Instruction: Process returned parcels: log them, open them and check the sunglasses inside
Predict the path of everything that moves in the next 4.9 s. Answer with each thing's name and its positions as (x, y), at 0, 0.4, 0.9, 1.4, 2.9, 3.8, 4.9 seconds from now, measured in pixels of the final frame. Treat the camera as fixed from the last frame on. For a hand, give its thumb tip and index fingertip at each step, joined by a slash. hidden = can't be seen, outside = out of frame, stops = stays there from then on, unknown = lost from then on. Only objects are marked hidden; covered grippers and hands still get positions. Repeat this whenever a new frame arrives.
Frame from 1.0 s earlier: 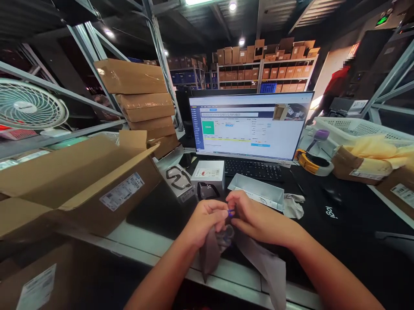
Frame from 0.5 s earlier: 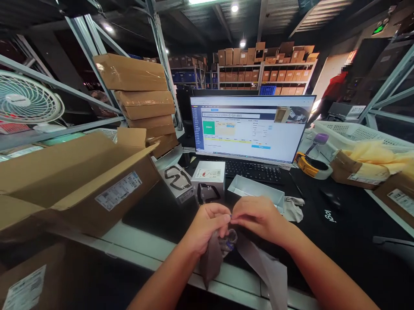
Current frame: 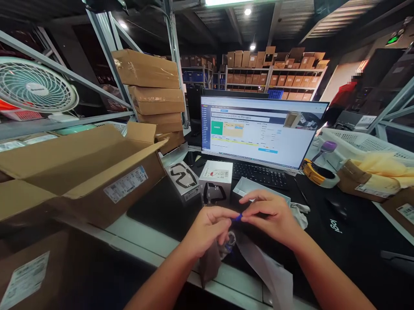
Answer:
gray pouch with blue drawstring: (215, 251) (217, 254) (217, 253) (219, 258) (231, 245) (212, 230) (214, 249)
lens in white protective wrap: (268, 270) (268, 270) (268, 270) (268, 270) (268, 270) (268, 270) (277, 248)
left hand: (234, 221)/(240, 219) (236, 225)/(236, 209) (239, 218)/(235, 226) (244, 225)/(238, 233) (222, 245)/(214, 210) (200, 224)/(198, 226) (199, 260)/(211, 232)
right hand: (243, 219)/(243, 220) (244, 214)/(243, 216) (250, 209)/(247, 212) (246, 226)/(242, 224) (245, 220)/(239, 220) (242, 228)/(233, 230) (298, 270)/(295, 267)

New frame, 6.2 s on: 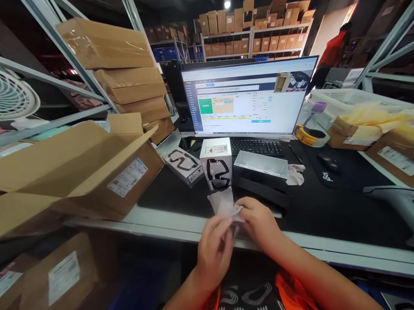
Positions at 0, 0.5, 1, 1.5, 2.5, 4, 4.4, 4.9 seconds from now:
gray pouch with blue drawstring: (224, 207) (229, 211) (235, 212) (241, 215) (310, 206) (264, 216) hidden hidden
black Wakening sunglasses case: (260, 189) (260, 189) (260, 189) (260, 189) (260, 189) (268, 213) (279, 209) (278, 205)
left hand: (226, 233)/(232, 219) (220, 230)/(223, 232) (217, 236)/(218, 244) (219, 218)/(218, 205) (247, 212)/(250, 215) (254, 228)/(260, 208) (259, 220)/(261, 191) (258, 218)/(262, 192)
right hand: (239, 214)/(232, 214) (244, 232)/(244, 225) (302, 191)/(303, 191) (316, 188)/(318, 186) (293, 206)/(306, 191) (288, 244)/(277, 228) (301, 219)/(291, 204) (296, 212)/(297, 218)

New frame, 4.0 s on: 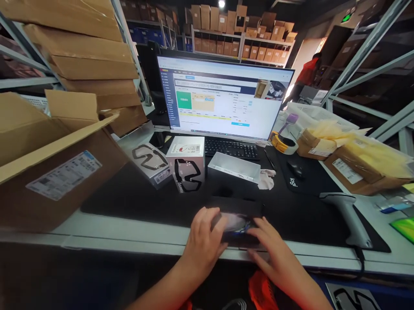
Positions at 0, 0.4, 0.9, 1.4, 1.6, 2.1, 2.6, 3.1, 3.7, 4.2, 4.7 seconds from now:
black Wakening sunglasses case: (235, 222) (244, 217) (243, 214) (230, 218) (233, 209) (238, 220) (259, 229) (295, 228) (287, 213) (282, 203) (242, 201)
white inner box tray: (234, 167) (234, 167) (234, 167) (234, 167) (234, 167) (234, 167) (234, 167) (234, 167) (249, 192) (233, 206) (242, 203)
left hand: (222, 237)/(228, 216) (228, 228)/(232, 198) (227, 225)/(233, 198) (229, 231)/(236, 202) (237, 229)/(217, 185) (240, 249)/(240, 207) (232, 262)/(256, 203) (262, 235)/(284, 214) (245, 209)/(247, 209) (236, 220)/(230, 207) (223, 222)/(222, 204)
right hand: (253, 252)/(245, 235) (268, 225)/(261, 210) (264, 218)/(264, 224) (230, 205)/(232, 219) (251, 202)/(249, 218) (257, 247)/(248, 256) (271, 179)/(267, 194) (295, 241)/(308, 209) unknown

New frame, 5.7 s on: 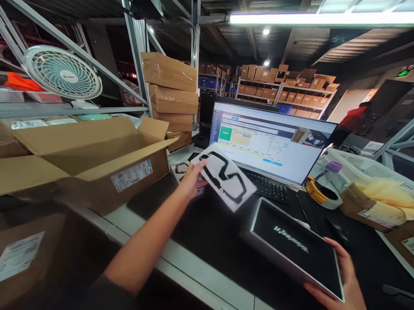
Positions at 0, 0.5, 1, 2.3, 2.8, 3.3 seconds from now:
silver sunglasses box sleeve: (223, 177) (231, 190) (230, 196) hidden (246, 214) (238, 216)
gray handheld barcode scanner: (401, 294) (401, 294) (401, 294) (401, 294) (370, 290) (344, 287)
left hand: (207, 162)/(208, 160) (210, 173)/(219, 182) (213, 180)/(220, 187) unknown

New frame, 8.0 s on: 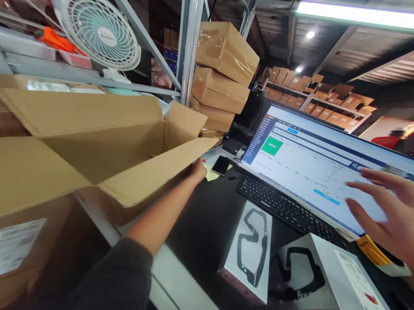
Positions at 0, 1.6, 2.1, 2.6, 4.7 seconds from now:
silver sunglasses box sleeve: (323, 277) (323, 277) (323, 277) (323, 277) outside
yellow sticker sheet: (211, 174) (210, 174) (214, 175) (213, 172) (221, 190)
right hand: (350, 203)/(344, 181) (209, 169)/(212, 166) (216, 168)/(220, 164) (217, 168)/(222, 167) (337, 271)/(353, 270)

